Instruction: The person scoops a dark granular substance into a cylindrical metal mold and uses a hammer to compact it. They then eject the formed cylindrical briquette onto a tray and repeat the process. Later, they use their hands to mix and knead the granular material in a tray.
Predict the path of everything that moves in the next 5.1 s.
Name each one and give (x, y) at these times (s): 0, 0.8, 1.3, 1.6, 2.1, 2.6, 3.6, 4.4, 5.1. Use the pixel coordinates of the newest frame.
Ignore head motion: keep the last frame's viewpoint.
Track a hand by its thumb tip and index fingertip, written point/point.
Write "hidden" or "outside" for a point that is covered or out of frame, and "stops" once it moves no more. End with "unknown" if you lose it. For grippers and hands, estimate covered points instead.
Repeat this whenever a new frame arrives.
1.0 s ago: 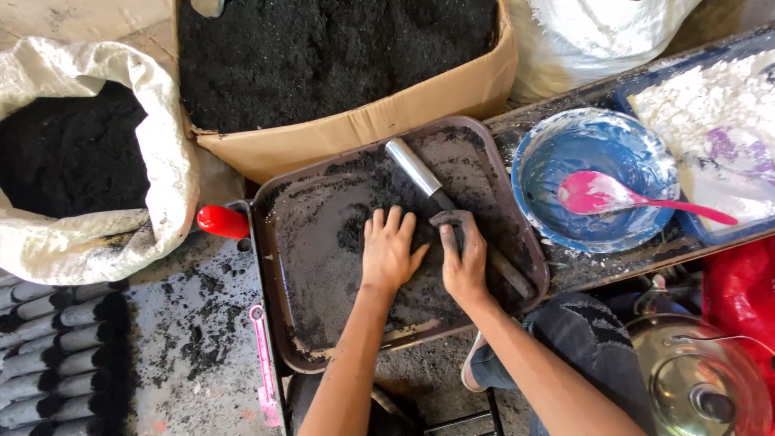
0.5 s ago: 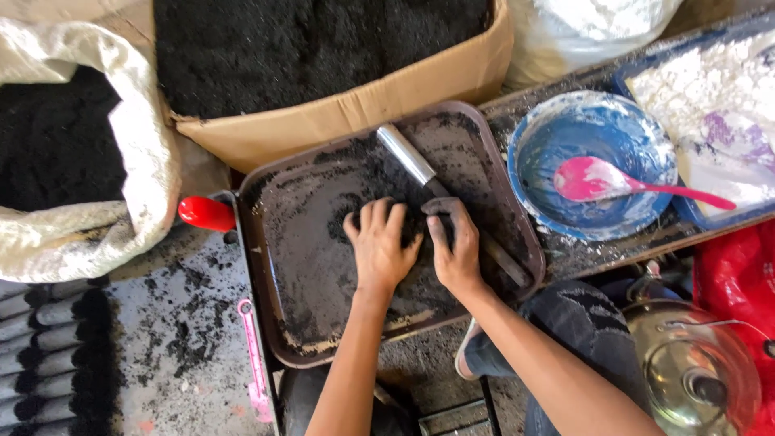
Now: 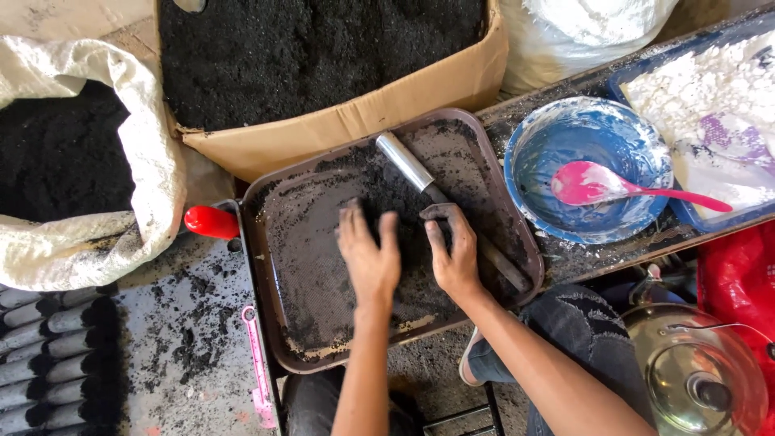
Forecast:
black charcoal mixture clump: (390, 226) (385, 230) (389, 226) (396, 220) (385, 228) (399, 228) (386, 230) (358, 239) (349, 238)
left hand: (396, 215)/(362, 204) (412, 236)/(372, 216) (415, 209)/(370, 207) (414, 216)/(394, 209) (400, 248)/(373, 208) (425, 196)/(393, 174) (402, 253)/(387, 204) (353, 261)/(336, 228) (385, 281)/(381, 246)
right hand: (433, 220)/(424, 220) (432, 219)/(424, 222) (431, 218)/(423, 221) (430, 217)/(419, 221) (435, 217)/(421, 223) (443, 217)/(429, 223) (396, 246)/(403, 214) (374, 265)/(365, 239) (428, 219)/(429, 196)

